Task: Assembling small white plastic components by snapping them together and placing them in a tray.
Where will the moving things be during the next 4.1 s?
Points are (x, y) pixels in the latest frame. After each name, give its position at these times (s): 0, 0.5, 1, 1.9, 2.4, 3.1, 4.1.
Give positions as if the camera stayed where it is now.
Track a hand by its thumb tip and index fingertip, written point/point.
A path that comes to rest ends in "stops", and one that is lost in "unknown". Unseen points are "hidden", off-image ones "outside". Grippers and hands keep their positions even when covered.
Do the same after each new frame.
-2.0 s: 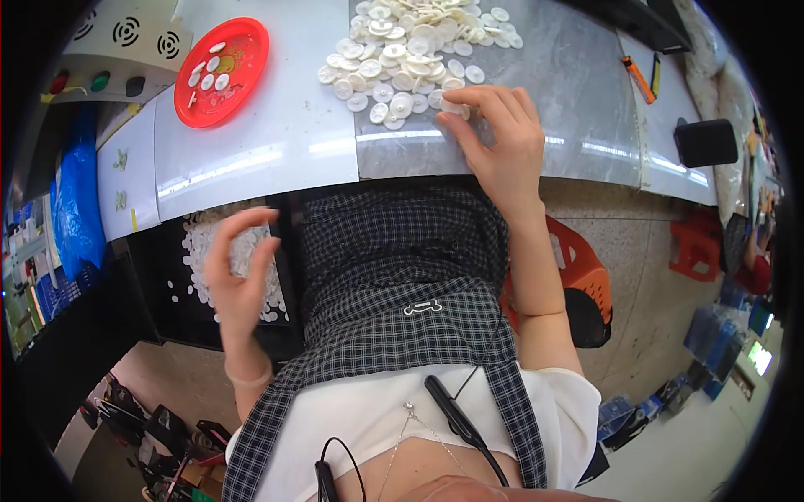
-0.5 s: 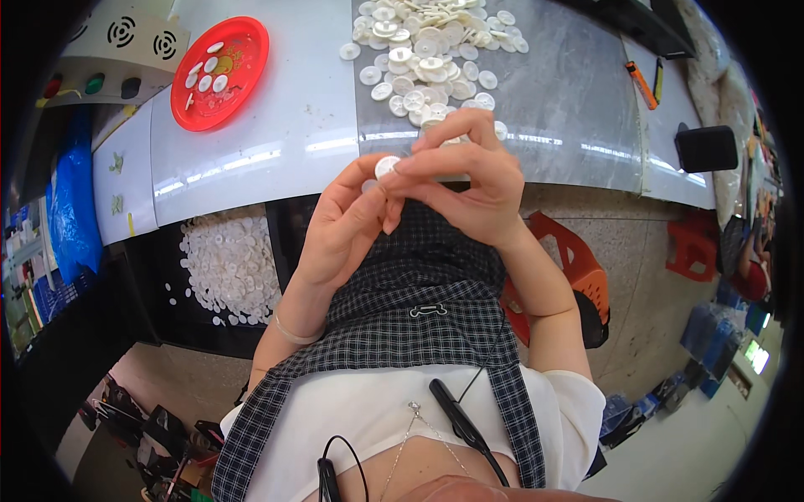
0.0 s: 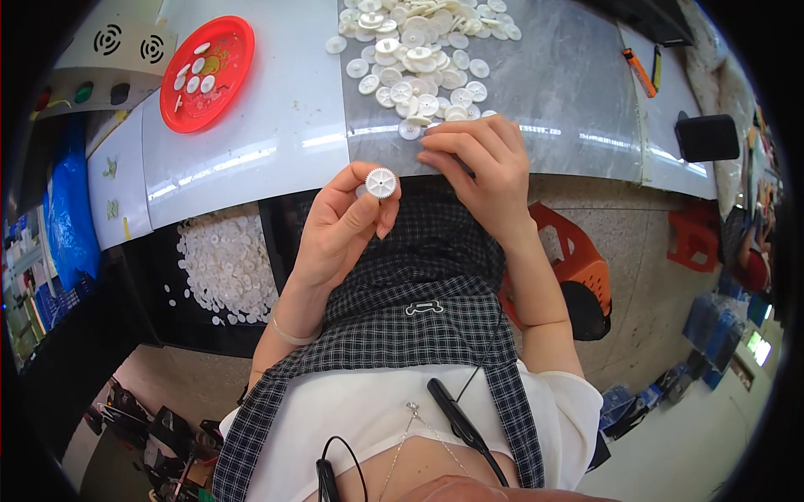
white plastic gear: (431, 129) (427, 157) (401, 184) (381, 178) hidden hidden hidden
white plastic gear: hidden hidden hidden (455, 139) (432, 193) (415, 196) hidden
white plastic gear: hidden (441, 135) (441, 135) (441, 135) (441, 135) (441, 135) (399, 183)
handful of white plastic gears: hidden hidden (375, 196) (370, 192) (411, 220) (385, 211) (390, 205)
left hand: (370, 198)/(389, 179) (400, 199)/(410, 161) (400, 201)/(408, 163) (392, 194)/(392, 163) (407, 187)/(425, 190) (386, 189)/(402, 184) (368, 171)/(411, 157)
right hand: (433, 154)/(437, 142) (439, 166)/(453, 148) (447, 154)/(458, 129) (445, 152)/(450, 127) (431, 212)/(461, 159) (437, 192)/(458, 151) (424, 128)/(424, 116)

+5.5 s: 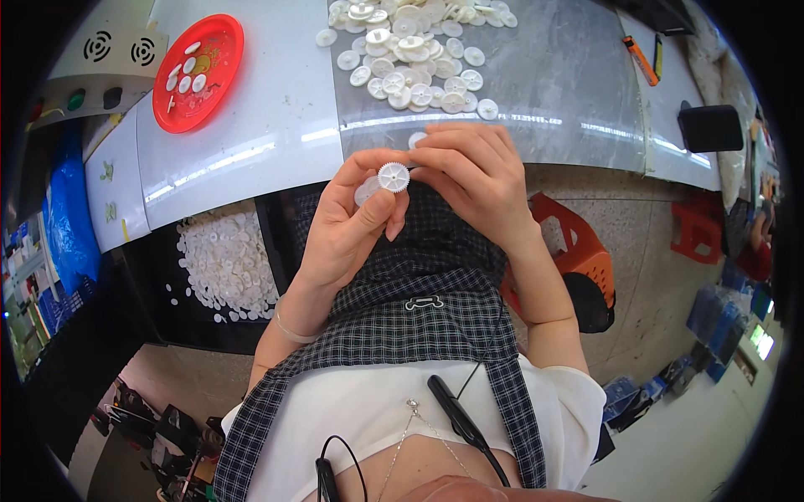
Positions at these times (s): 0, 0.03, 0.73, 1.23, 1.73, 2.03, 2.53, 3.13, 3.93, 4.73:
white plastic gear: (418, 141) (419, 143) (424, 179) (412, 177) (404, 192) hidden hidden hidden hidden hidden
white plastic gear: (487, 109) (487, 109) (487, 109) (488, 111) (485, 122) (421, 183) (402, 174) (407, 191) hidden hidden
white plastic gear: hidden hidden (453, 104) (453, 104) (453, 104) (453, 104) (453, 108) (427, 194) hidden hidden
white plastic gear: hidden hidden (470, 105) (470, 105) (470, 105) (470, 105) (470, 105) (470, 105) (461, 167) (395, 176)
handful of white plastic gears: (368, 192) (369, 192) (387, 194) (385, 197) (397, 194) (405, 220) (391, 211) (400, 214) (396, 216) (385, 214)
left hand: (387, 191)/(402, 154) (387, 190)/(403, 154) (413, 200)/(409, 161) (406, 197)/(419, 157) (402, 186)/(417, 162) (396, 171)/(444, 178) (363, 161)/(430, 175) (402, 191)/(438, 177) (386, 173)/(421, 180) (351, 157)/(418, 184)
right hand: (426, 170)/(422, 152) (427, 172)/(423, 156) (434, 183)/(458, 134) (479, 121)/(487, 106) (488, 118)/(495, 103) (432, 163)/(445, 130) (443, 121)/(455, 101) (423, 221)/(436, 152) (460, 165)/(465, 150) (428, 121)/(433, 104)

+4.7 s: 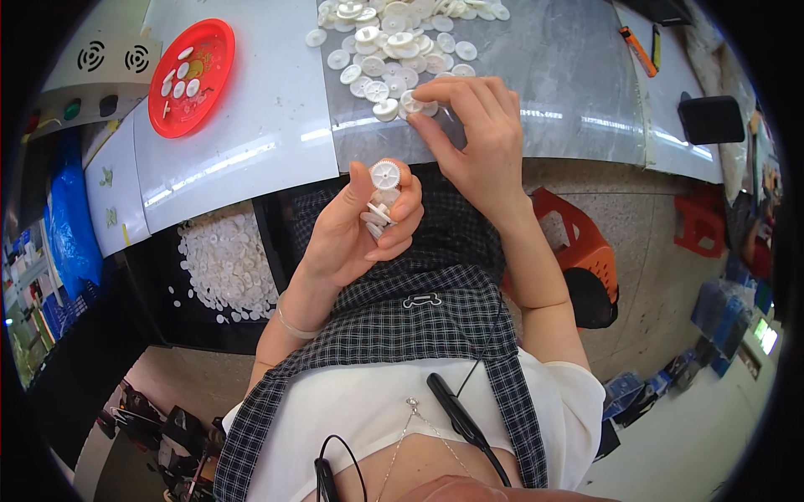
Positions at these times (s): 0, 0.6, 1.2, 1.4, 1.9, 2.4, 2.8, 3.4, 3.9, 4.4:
white plastic gear: (412, 102) (418, 146) (408, 174) (400, 184) (396, 183) (390, 193) hidden hidden hidden hidden
white plastic gear: hidden (409, 110) (409, 110) (409, 110) (409, 110) (443, 135) (416, 185) (411, 193) hidden hidden
white plastic gear: hidden (426, 107) (426, 107) (426, 107) (428, 112) hidden hidden hidden (440, 263) (398, 183)
handful of white plastic gears: (378, 213) (379, 215) (388, 211) (386, 220) (384, 219) (383, 208) (397, 221) (388, 232) (375, 204) (382, 217)
left hand: (342, 157)/(410, 182) (349, 158)/(412, 179) (373, 163)/(423, 170) (368, 168)/(422, 181) (361, 169)/(422, 184) (376, 168)/(407, 189) (389, 174)/(430, 186) (377, 184)/(433, 198) (366, 175)/(412, 167) (362, 160)/(420, 190)
right hand: (420, 117)/(424, 101) (432, 161)/(442, 119) (420, 191)/(415, 143) (420, 196)/(409, 150) (435, 145)/(433, 121) (452, 142)/(451, 132) (418, 176)/(416, 166) (430, 200)/(424, 186) (448, 259)/(444, 246) (410, 128)/(410, 117)

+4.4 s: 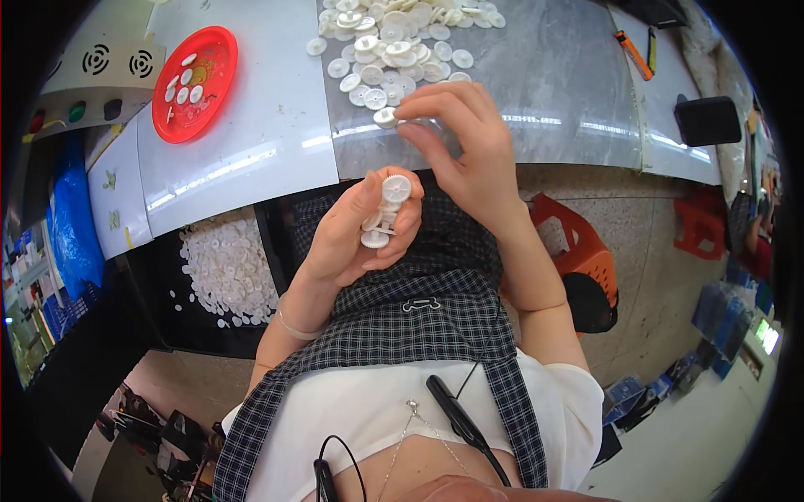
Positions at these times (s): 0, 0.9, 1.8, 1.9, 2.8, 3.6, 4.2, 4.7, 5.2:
handful of white plastic gears: (381, 222) (212, 256) hidden hidden hidden hidden hidden hidden hidden
white plastic gear: hidden (396, 94) (359, 171) (354, 173) (363, 180) (358, 180) (354, 197) stops
white plastic gear: hidden hidden (391, 108) (387, 116) (396, 182) (381, 181) (363, 174) (352, 182) (356, 183)
white plastic gear: hidden hidden hidden hidden (448, 89) (414, 124) (390, 149) (380, 181) (385, 183)
pile of white plastic gears: (400, 44) (400, 44) (400, 44) (400, 44) (400, 44) (400, 44) (400, 44) (395, 25) (373, 56)
left hand: (361, 167)/(417, 196) (200, 230)/(227, 225) (377, 195)/(361, 158) (370, 195)/(355, 159) (410, 202)/(403, 167) (401, 202)/(382, 167) (402, 201)/(382, 152) (402, 201)/(385, 167) (405, 203)/(389, 167)
right hand: (408, 135)/(408, 124) (409, 103)/(409, 90) (396, 144)/(408, 121) (396, 141)/(398, 120) (425, 165)/(434, 131) (411, 115)/(418, 103) (399, 145)/(413, 127) (454, 26)/outside (437, 113)/(435, 64)

